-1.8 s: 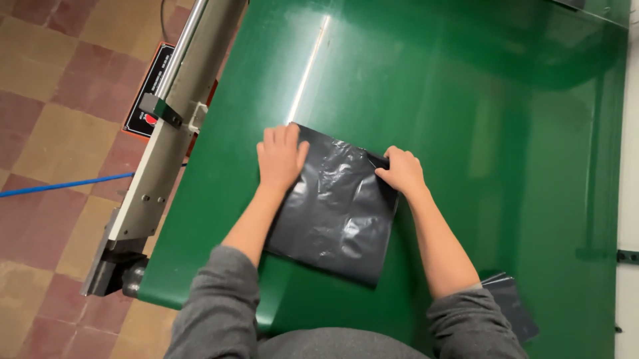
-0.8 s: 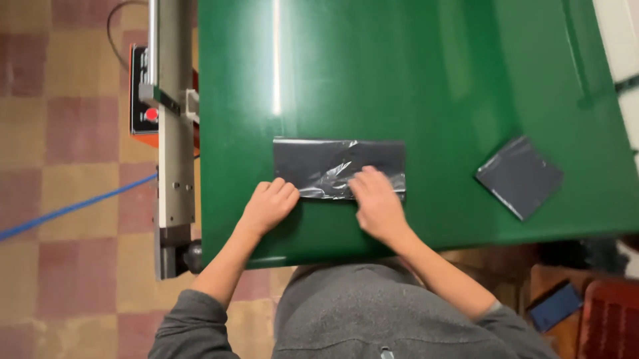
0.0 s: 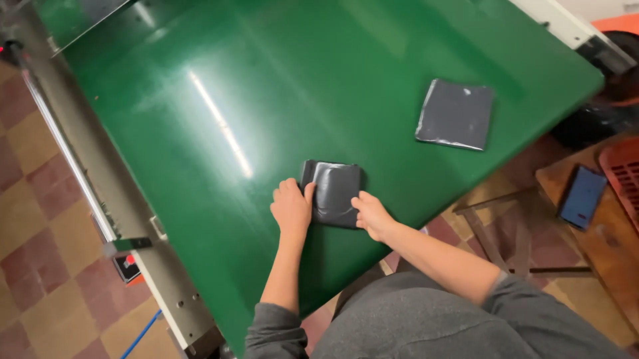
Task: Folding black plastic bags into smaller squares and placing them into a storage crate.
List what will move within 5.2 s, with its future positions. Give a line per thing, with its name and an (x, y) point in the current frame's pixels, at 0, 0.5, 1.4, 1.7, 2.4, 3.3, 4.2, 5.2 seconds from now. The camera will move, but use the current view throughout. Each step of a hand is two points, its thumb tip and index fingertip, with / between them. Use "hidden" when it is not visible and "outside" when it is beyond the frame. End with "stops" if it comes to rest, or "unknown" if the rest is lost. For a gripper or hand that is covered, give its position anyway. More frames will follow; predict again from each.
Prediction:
black plastic bag: (332, 193) (469, 100) (567, 107) outside outside outside hidden hidden
black plastic bag: (455, 115) (449, 112) (500, 117) outside outside hidden hidden hidden
black plastic bag: hidden hidden hidden hidden hidden hidden (410, 52) (432, 88)
left hand: (313, 184)/(297, 188) (438, 93)/(423, 97) (525, 101)/(526, 85) outside outside (536, 230)/(524, 242) (463, 213)/(458, 182) (352, 89)/(347, 87)
right hand: (352, 199)/(354, 200) (483, 97)/(509, 80) (547, 101)/(575, 51) outside outside (624, 208)/(618, 221) (528, 130)/(551, 117) outside/(435, 26)

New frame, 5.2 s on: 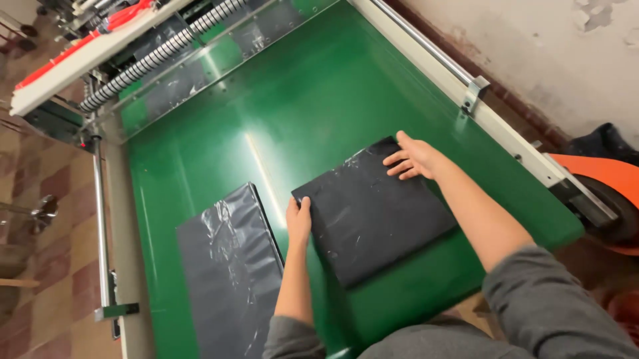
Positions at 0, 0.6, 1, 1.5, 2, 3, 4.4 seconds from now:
black plastic bag: (373, 211) (377, 209) (372, 226) (377, 230) (394, 246) (415, 226) (415, 226)
black plastic bag: (235, 279) (235, 279) (235, 279) (235, 279) (235, 279) (243, 299) (272, 257)
left hand: (307, 200)/(306, 196) (332, 204)/(319, 198) (303, 242)/(334, 226) (360, 280)/(350, 264) (392, 277)/(385, 278) outside (202, 237)/(193, 233)
right hand: (401, 134)/(392, 149) (379, 165)/(373, 151) (412, 207)/(405, 200) (428, 233)/(422, 226) (403, 293)/(390, 278) outside (265, 209)/(263, 192)

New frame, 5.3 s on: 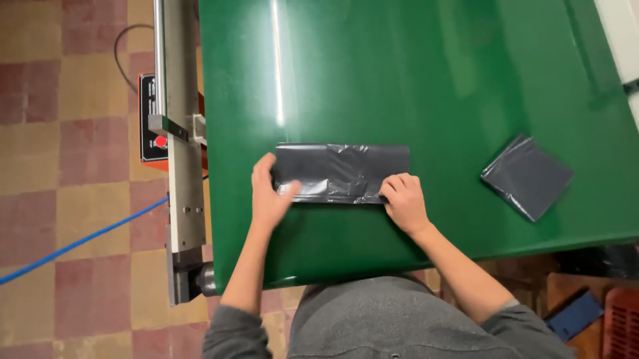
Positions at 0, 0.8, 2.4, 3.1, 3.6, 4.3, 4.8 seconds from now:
black plastic bag: (527, 177) (527, 177) (534, 171) outside outside hidden hidden
black plastic bag: (342, 174) (371, 178) (534, 170) outside outside hidden hidden
left hand: (292, 179)/(281, 157) (348, 163)/(338, 168) (519, 150)/(505, 142) unknown
right hand: (386, 196)/(384, 192) (388, 191)/(382, 191) (580, 187)/(632, 173) outside outside outside (544, 217)/(552, 208)

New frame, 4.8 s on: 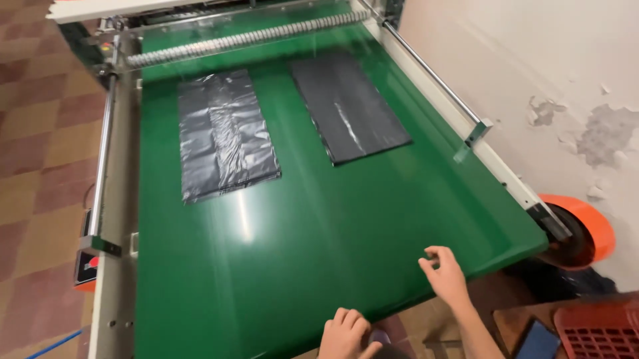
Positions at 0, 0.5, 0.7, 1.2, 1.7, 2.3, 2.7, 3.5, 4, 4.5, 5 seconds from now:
black plastic bag: (348, 107) (348, 107) (427, 182) (418, 171) (391, 172) (396, 178) (402, 189) (406, 216) stops
black plastic bag: (226, 135) (226, 135) (226, 135) (226, 135) (226, 135) (226, 135) (226, 135) (226, 135) (247, 253) (240, 260) (280, 236)
left hand: (378, 344)/(366, 331) (401, 298)/(407, 273) (408, 299)/(412, 284) (356, 200)/(352, 206) (324, 177)/(316, 179) (316, 208)/(345, 201) (366, 238)/(350, 222) (388, 213)/(377, 215) (319, 351)/(292, 308) outside/(231, 358) (224, 209)/(223, 206)
right hand: (421, 260)/(427, 251) (478, 248)/(498, 249) (482, 256)/(505, 256) (469, 174)/(452, 190) (385, 155)/(388, 142) (407, 177)/(405, 172) (426, 217)/(421, 209) (428, 229)/(425, 234) (345, 341)/(320, 315) (318, 337)/(303, 327) (320, 195)/(316, 189)

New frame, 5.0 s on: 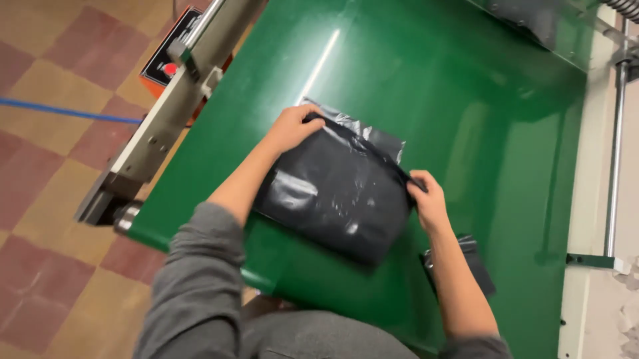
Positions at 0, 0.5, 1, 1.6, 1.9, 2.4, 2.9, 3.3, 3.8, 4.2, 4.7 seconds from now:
black plastic bag: (467, 267) (467, 267) (467, 267) (467, 267) (467, 267) (467, 267) (467, 267) (449, 266) (481, 298) outside outside
black plastic bag: (334, 184) (330, 179) (326, 191) (321, 200) (330, 222) (336, 223) (413, 262) (436, 259) (440, 257) outside outside
left hand: (319, 129)/(319, 124) (318, 105)/(310, 99) (278, 124)/(308, 143) (272, 215)/(277, 203) (299, 244)/(304, 240) (346, 202)/(332, 192) (422, 241)/(414, 232) (457, 250)/(446, 242) (488, 282)/(491, 271) outside outside
right hand: (406, 188)/(407, 178) (382, 145)/(392, 130) (371, 195)/(371, 189) (350, 241)/(350, 230) (305, 257)/(304, 243) (349, 245)/(346, 235) (446, 283)/(462, 288) (476, 286)/(496, 294) (511, 321)/(567, 337) outside outside

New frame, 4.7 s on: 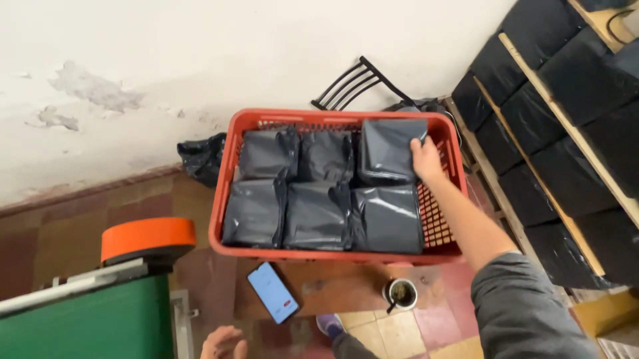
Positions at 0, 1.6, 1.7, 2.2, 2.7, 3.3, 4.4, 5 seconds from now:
left hand: (243, 335)/(230, 325) outside outside outside outside outside outside outside

